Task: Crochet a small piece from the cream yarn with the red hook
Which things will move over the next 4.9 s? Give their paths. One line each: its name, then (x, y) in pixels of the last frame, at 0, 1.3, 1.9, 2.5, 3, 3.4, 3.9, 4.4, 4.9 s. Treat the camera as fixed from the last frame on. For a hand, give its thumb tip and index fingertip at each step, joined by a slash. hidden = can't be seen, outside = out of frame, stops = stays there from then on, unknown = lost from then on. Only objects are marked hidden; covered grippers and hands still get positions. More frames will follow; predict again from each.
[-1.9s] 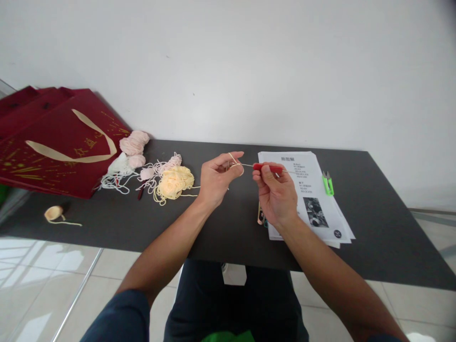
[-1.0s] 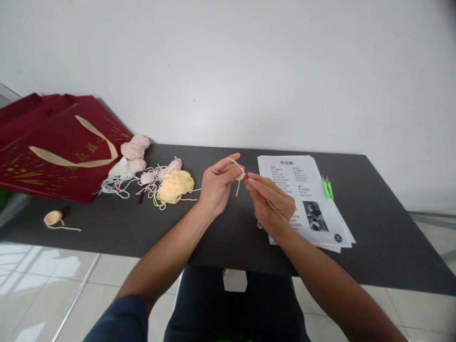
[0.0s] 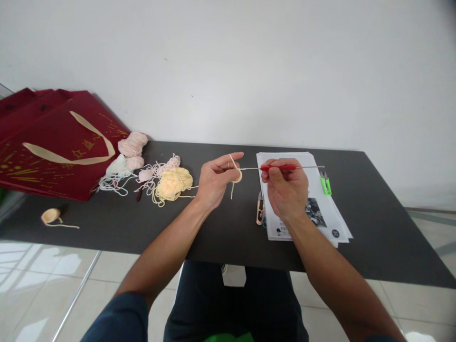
red crochet hook: (279, 167) (260, 170) (270, 171) (276, 176) (265, 189) (258, 188) (272, 172) (277, 176) (279, 173)
small cream crochet piece: (237, 176) (240, 173) (237, 172) (234, 172) (233, 166) (236, 166) (241, 174) (238, 174) (235, 179)
left hand: (243, 173)/(243, 154) (246, 171)/(245, 152) (242, 171)/(241, 155) (238, 168)/(235, 155) (233, 164)/(228, 155) (237, 162)/(230, 149) (244, 172)/(241, 154) (240, 172)/(241, 155) (237, 176)/(242, 165)
right hand: (269, 167)/(275, 166) (258, 168)/(258, 168) (264, 169)/(268, 169) (263, 174)/(269, 173) (251, 185)/(254, 180) (246, 186)/(246, 180) (261, 171)/(266, 171) (265, 174)/(269, 173) (269, 170)/(276, 170)

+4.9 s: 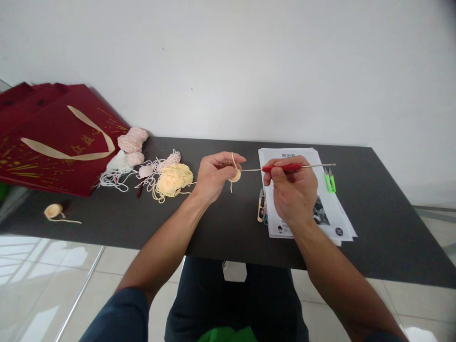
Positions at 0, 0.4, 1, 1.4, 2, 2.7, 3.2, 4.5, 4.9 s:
red crochet hook: (282, 168) (272, 163) (268, 165) (261, 184) (269, 165) (279, 168) (279, 169) (263, 165) (264, 165)
small cream crochet piece: (236, 175) (243, 170) (240, 169) (237, 164) (238, 169) (235, 170) (229, 174) (241, 169) (241, 169)
left hand: (238, 172)/(243, 160) (248, 168)/(247, 161) (247, 167)/(245, 149) (241, 158)/(237, 143) (244, 166)/(242, 147) (240, 168)/(242, 148) (235, 172)/(244, 160) (245, 167)/(242, 145) (246, 167)/(239, 142)
right hand: (271, 166)/(279, 166) (268, 160)/(268, 161) (264, 161)/(265, 162) (249, 181)/(249, 171) (263, 164)/(265, 162) (269, 166)/(275, 165) (270, 167)/(275, 167) (260, 164)/(261, 163) (261, 163)/(263, 163)

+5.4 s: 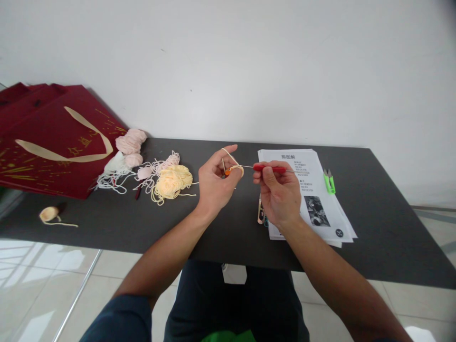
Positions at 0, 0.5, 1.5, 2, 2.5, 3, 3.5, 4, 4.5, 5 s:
red crochet hook: (269, 168) (277, 170) (260, 189) (274, 170) (282, 174) (280, 167) (269, 165) (269, 168) (259, 187) (273, 169)
left hand: (244, 168)/(238, 148) (240, 167)/(235, 148) (237, 162)/(226, 146) (245, 168)/(239, 145) (242, 171)/(242, 151) (243, 172)/(243, 157) (243, 166)/(239, 158) (247, 168)/(241, 143) (241, 161)/(236, 142) (247, 171)/(242, 144)
right hand: (264, 166)/(267, 166) (269, 168)/(275, 168) (248, 188)/(248, 180) (265, 169)/(269, 167) (270, 171)/(276, 171) (275, 165)/(279, 165) (267, 162)/(267, 162) (265, 165)/(266, 164) (247, 188)/(248, 179) (265, 169)/(270, 166)

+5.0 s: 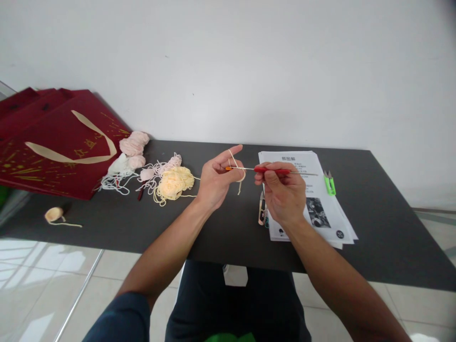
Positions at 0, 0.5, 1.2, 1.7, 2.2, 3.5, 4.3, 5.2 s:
red crochet hook: (272, 171) (279, 169) (278, 170) (267, 166) (271, 169) (272, 179) (264, 187) (278, 174)
small cream crochet piece: (241, 175) (238, 174) (231, 177) (240, 171) (239, 171) (234, 169) (233, 166) (241, 173)
left hand: (248, 172)/(242, 147) (245, 172)/(241, 146) (235, 176)/(243, 163) (246, 169)/(244, 154) (245, 169)/(240, 150) (235, 166)/(231, 155) (236, 162)/(226, 152) (247, 170)/(239, 149)
right hand: (265, 171)/(270, 168) (272, 168)/(277, 166) (271, 171)/(275, 170) (265, 165)/(266, 165) (265, 168)/(268, 168) (262, 177)/(266, 175) (252, 186)/(253, 180) (267, 172)/(270, 171)

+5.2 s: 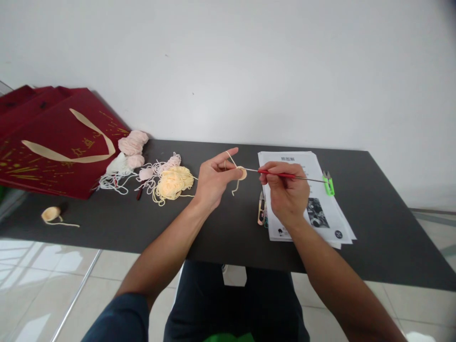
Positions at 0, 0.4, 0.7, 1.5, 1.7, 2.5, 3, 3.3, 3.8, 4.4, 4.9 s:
red crochet hook: (278, 174) (280, 174) (284, 170) (268, 168) (266, 170) (273, 169) (281, 169) (282, 173) (274, 168) (265, 169) (271, 170)
left hand: (247, 170)/(239, 149) (240, 173)/(241, 152) (242, 175)/(245, 156) (246, 168)/(244, 161) (247, 169)/(240, 148) (249, 172)/(243, 150) (244, 173)/(243, 150) (239, 175)/(245, 154) (241, 175)/(244, 166) (247, 171)/(243, 149) (245, 171)/(243, 152)
right hand: (267, 172)/(270, 171) (268, 172)/(272, 172) (275, 168)/(281, 168) (264, 165)/(265, 165) (262, 167)/(263, 166) (267, 168)/(271, 166) (274, 168)/(279, 168) (273, 172)/(278, 172) (270, 167)/(273, 166) (262, 166)/(263, 166) (267, 167)/(268, 168)

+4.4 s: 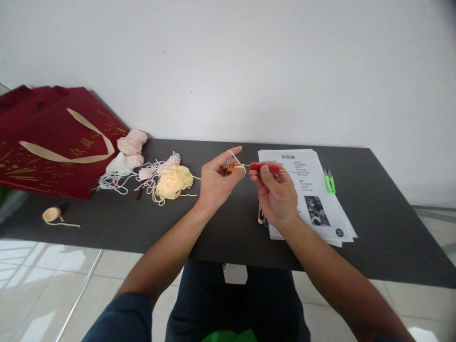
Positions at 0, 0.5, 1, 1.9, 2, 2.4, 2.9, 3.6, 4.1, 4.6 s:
red crochet hook: (265, 167) (271, 168) (278, 172) (262, 189) (260, 189) (267, 175) (279, 178) (272, 166) (270, 166) (269, 168)
left hand: (247, 170)/(243, 147) (245, 170)/(243, 150) (242, 169)/(239, 151) (239, 163)/(229, 149) (241, 162)/(232, 148) (242, 165)/(237, 147) (240, 170)/(239, 151) (248, 171)/(246, 162) (245, 167)/(244, 155) (247, 167)/(244, 154)
right hand: (262, 165)/(263, 165) (267, 166)/(268, 166) (269, 170)/(275, 169) (253, 188)/(252, 182) (252, 187)/(251, 180) (260, 174)/(262, 169) (267, 176)/(271, 175) (268, 164)/(270, 164) (266, 164)/(267, 164) (263, 166)/(266, 165)

